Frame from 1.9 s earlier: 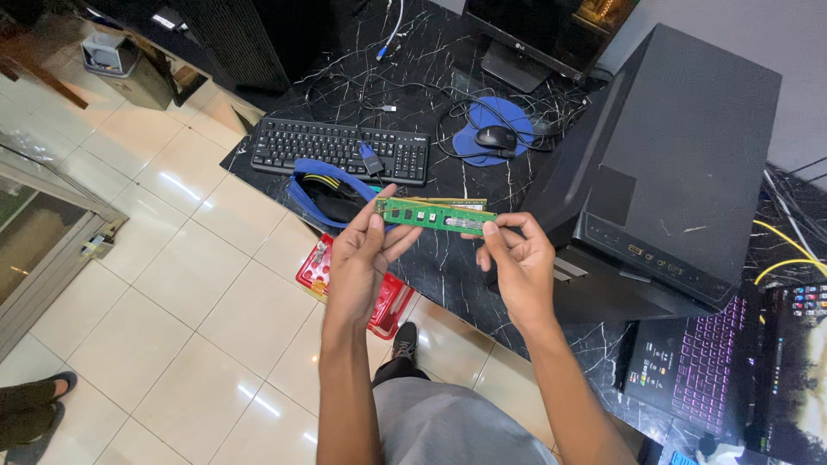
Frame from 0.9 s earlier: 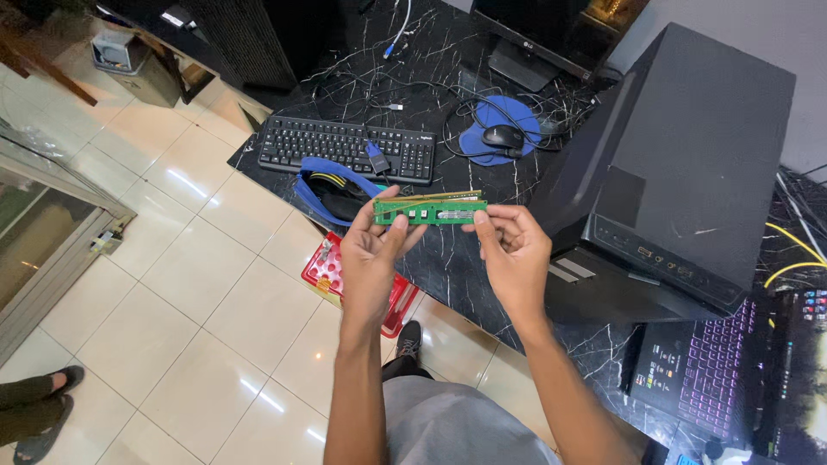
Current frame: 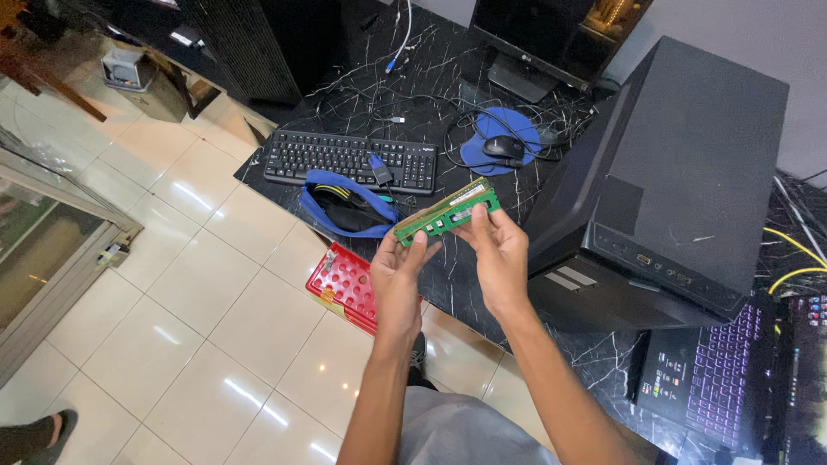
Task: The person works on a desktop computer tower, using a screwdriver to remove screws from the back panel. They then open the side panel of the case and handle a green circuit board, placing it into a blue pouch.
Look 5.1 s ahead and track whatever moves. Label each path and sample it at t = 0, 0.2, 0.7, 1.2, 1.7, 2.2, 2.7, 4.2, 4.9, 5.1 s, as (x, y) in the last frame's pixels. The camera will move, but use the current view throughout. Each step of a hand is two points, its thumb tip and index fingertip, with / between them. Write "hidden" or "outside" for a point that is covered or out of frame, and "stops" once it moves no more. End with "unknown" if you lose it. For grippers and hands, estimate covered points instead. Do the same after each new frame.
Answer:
green RAM sticks: (447, 213) (453, 210) (458, 209) (467, 213) (468, 217) (468, 223) (462, 236) (471, 240) (416, 259) (392, 241)
left hand: (426, 232)/(415, 216) (434, 229)/(390, 203) (450, 218)/(456, 210) (453, 215)/(461, 211) (454, 218)/(457, 223) (456, 220)/(463, 220) (451, 221)/(458, 224) (468, 245)/(471, 234) (404, 274)/(397, 243) (377, 257)/(365, 223)
right hand: (477, 206)/(465, 199) (478, 207)/(468, 200) (467, 217)/(456, 211) (477, 221)/(464, 216) (473, 225)/(468, 209) (468, 243)/(486, 206) (436, 276)/(489, 223) (474, 239)/(481, 210) (424, 261)/(432, 245) (393, 242)/(403, 233)

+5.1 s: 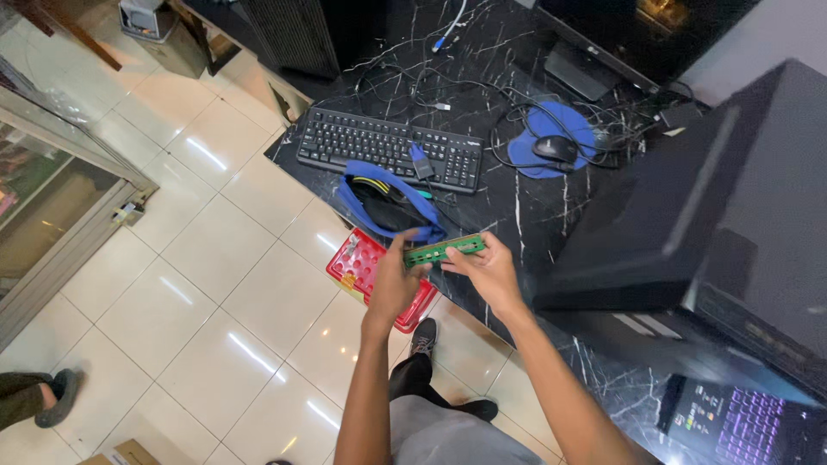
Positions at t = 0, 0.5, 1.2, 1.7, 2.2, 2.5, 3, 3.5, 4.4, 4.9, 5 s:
green RAM sticks: (445, 251) (383, 197) (392, 204) hidden hidden hidden hidden hidden hidden hidden hidden
blue zip pouch: (388, 204) (379, 196) (389, 212) (465, 297) outside outside outside outside outside (746, 448) (748, 420)
left hand: (429, 268)/(418, 230) (370, 203)/(347, 170) (381, 227)/(381, 226) (447, 314)/(444, 293) outside outside outside outside outside (672, 425)/(665, 401) (666, 411)/(668, 378)
right hand: (446, 253)/(455, 241) (395, 206)/(400, 204) (423, 219)/(423, 205) (488, 317)/(498, 324) outside outside outside outside outside (700, 445)/(684, 434) (701, 423)/(688, 414)

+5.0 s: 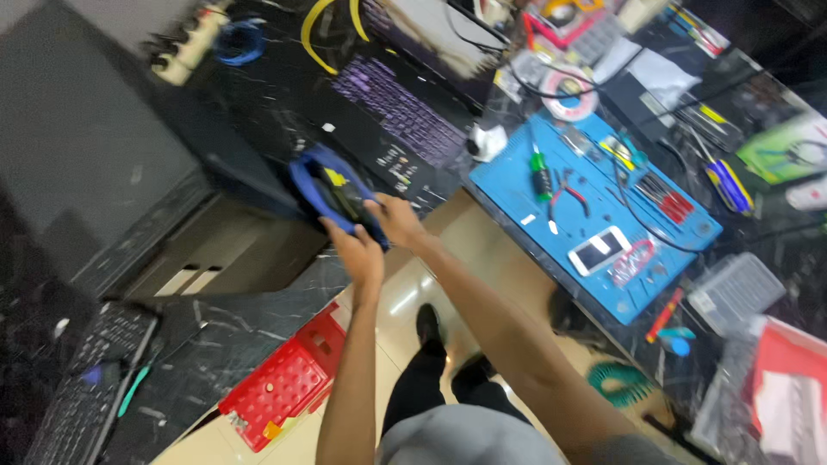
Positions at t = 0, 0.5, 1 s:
blue zip pouch: (336, 194) (398, 212) hidden
left hand: (361, 228)/(333, 218) (610, 292)/(612, 262) outside
right hand: (370, 206)/(371, 207) (625, 314)/(628, 295) outside

